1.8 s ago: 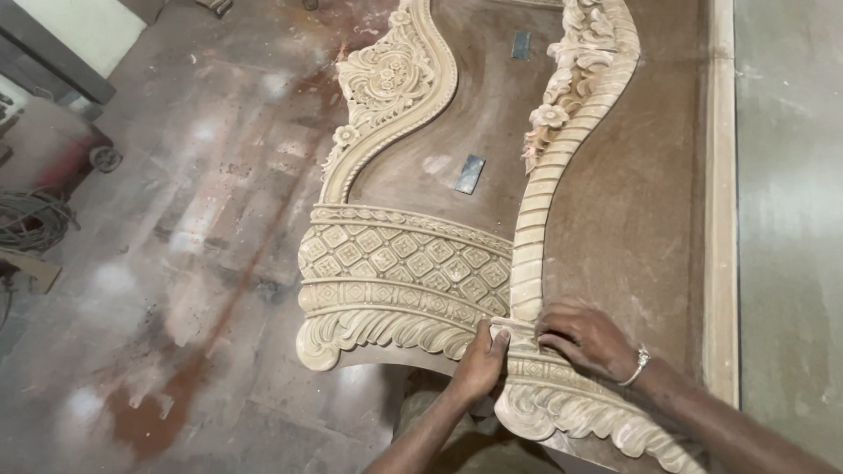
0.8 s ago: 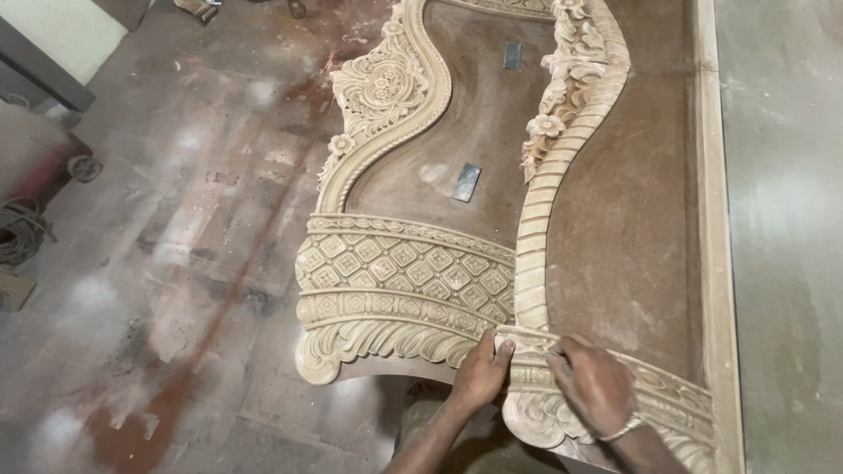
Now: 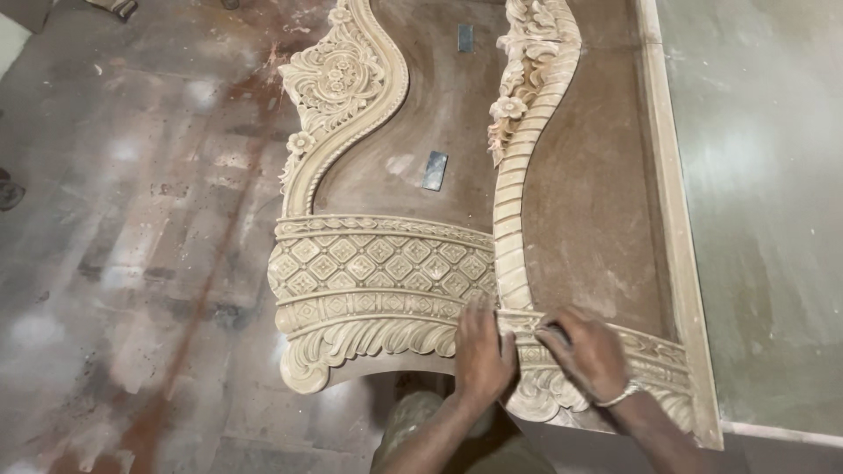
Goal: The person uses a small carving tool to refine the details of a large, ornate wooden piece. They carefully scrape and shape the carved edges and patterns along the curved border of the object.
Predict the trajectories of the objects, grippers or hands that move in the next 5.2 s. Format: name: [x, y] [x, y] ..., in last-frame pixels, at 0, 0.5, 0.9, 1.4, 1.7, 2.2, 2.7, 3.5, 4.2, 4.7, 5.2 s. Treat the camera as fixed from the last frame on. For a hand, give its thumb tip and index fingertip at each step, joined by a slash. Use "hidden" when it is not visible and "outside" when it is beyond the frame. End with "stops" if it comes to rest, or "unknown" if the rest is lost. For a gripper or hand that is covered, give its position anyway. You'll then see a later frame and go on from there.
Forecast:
small folded gray sandpaper piece: [551, 330] [541, 327] [554, 324] [562, 322] [585, 319] [621, 313] [601, 329] [610, 344] [623, 383] [610, 347] [581, 343]
left hand: [510, 332]/[487, 294] [521, 335]/[510, 307] [523, 339]/[521, 307] [522, 339]/[521, 310] [524, 343]/[523, 311] [607, 376]/[577, 330] [600, 354]/[581, 332] [600, 348]/[606, 349] [608, 380]/[608, 373] [568, 341]/[560, 338] [540, 339]/[539, 319]
right hand: [549, 330]/[558, 321] [540, 335]/[547, 326] [552, 323]/[545, 319] [563, 327]/[562, 330] [574, 329]/[572, 329] [612, 321]/[618, 317] [610, 333]/[605, 334] [613, 362]/[613, 335] [609, 394]/[606, 379] [596, 354]/[597, 335] [570, 337]/[573, 331]

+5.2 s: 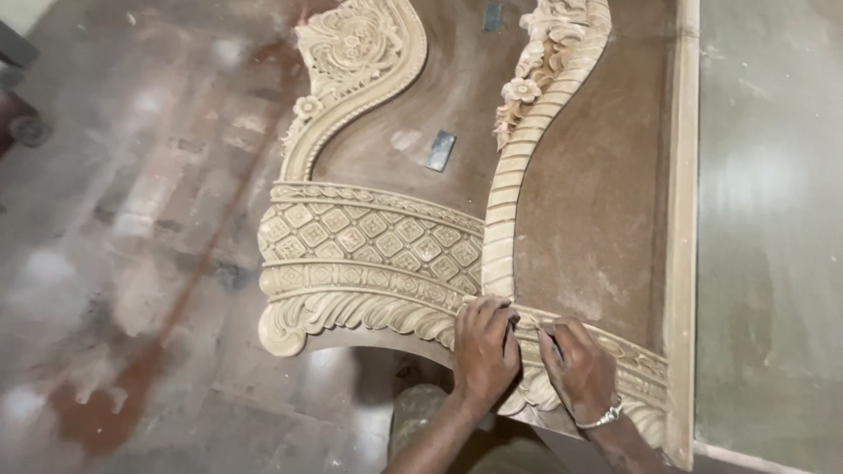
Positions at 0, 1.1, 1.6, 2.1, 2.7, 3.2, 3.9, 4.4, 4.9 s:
small folded gray sandpaper piece: [551, 342] [555, 335] [547, 318] [565, 326] [558, 325] [593, 345] [623, 335] [594, 326] [585, 330]
left hand: [508, 331]/[510, 311] [506, 343]/[510, 318] [524, 341]/[526, 319] [534, 343]/[535, 325] [540, 340]/[537, 323] [559, 351]/[554, 322] [574, 364]/[573, 332] stops
right hand: [540, 334]/[545, 329] [557, 339]/[561, 331] [554, 328]/[558, 325] [565, 329]/[565, 326] [566, 329]/[562, 324] [575, 337]/[579, 335] [607, 343]/[608, 343] [582, 331]/[585, 331] [589, 332]/[591, 326]

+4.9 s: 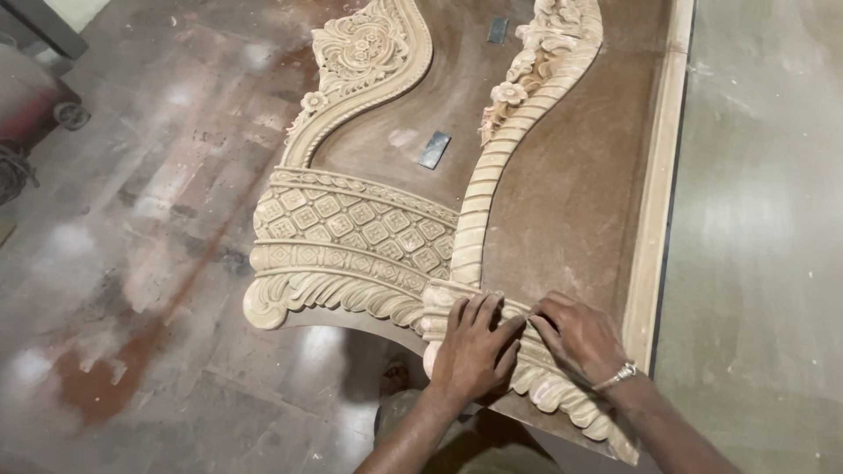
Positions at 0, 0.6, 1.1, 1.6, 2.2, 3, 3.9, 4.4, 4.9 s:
small folded gray sandpaper piece: [537, 317] [556, 328] [527, 308] [573, 326] [564, 335] [563, 333] [584, 346] [576, 337] [562, 320]
left hand: [517, 343]/[521, 315] [517, 345]/[523, 316] [507, 331]/[498, 302] [526, 342]/[512, 298] [540, 345]/[531, 300] [538, 348]/[528, 302] [554, 357]/[551, 317] [548, 347]/[542, 311] [548, 350]/[541, 313]
right hand: [540, 318]/[546, 315] [547, 326]/[549, 319] [526, 319]/[536, 316] [557, 324]/[567, 328] [553, 324]/[562, 319] [551, 325]/[559, 325] [578, 349]/[582, 335] [562, 332]/[570, 329] [567, 325]/[569, 317]

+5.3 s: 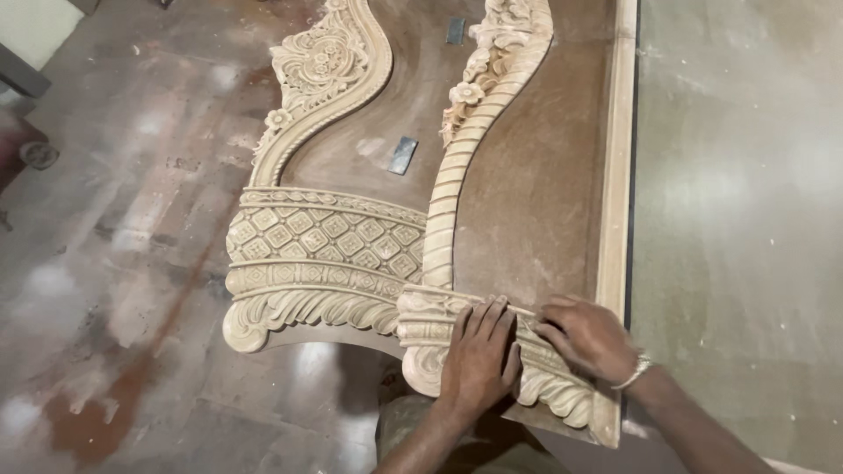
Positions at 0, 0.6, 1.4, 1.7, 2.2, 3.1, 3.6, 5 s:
small folded gray sandpaper piece: [541, 321] [548, 333] hidden hidden hidden hidden hidden [572, 330]
left hand: [516, 349]/[509, 313] [514, 351]/[508, 313] [536, 367]/[530, 316] [537, 368]/[539, 323] [533, 366]/[529, 314] [551, 372]/[523, 311] [552, 373]/[526, 315] [584, 393]/[548, 317]
right hand: [536, 328]/[541, 326] [542, 337]/[540, 328] [563, 335]/[569, 331] [571, 346]/[575, 336] [560, 340]/[560, 334] [557, 338]/[564, 333] [568, 337]/[573, 337] [572, 332]/[579, 325]

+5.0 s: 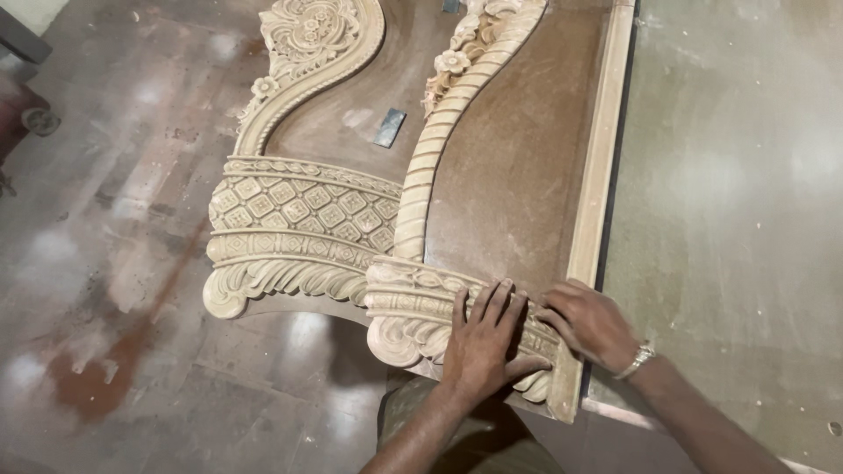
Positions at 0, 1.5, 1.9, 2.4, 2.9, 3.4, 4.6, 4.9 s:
small folded gray sandpaper piece: [543, 307] [573, 330] [577, 328] [577, 312] [571, 317] [559, 312] [567, 297] [562, 292]
left hand: [546, 367]/[516, 292] [546, 389]/[539, 363] [539, 339]/[523, 315] [516, 318]/[513, 308] [521, 325]/[529, 314] [514, 324]/[519, 310] [518, 312]/[510, 300] [525, 296]/[519, 294]
right hand: [541, 308]/[550, 301] [561, 330]/[572, 320] [568, 327]/[563, 316] [577, 304]/[581, 289] [564, 317]/[570, 299] [549, 311]/[564, 292] [561, 298]/[569, 286] [557, 297]/[565, 286]

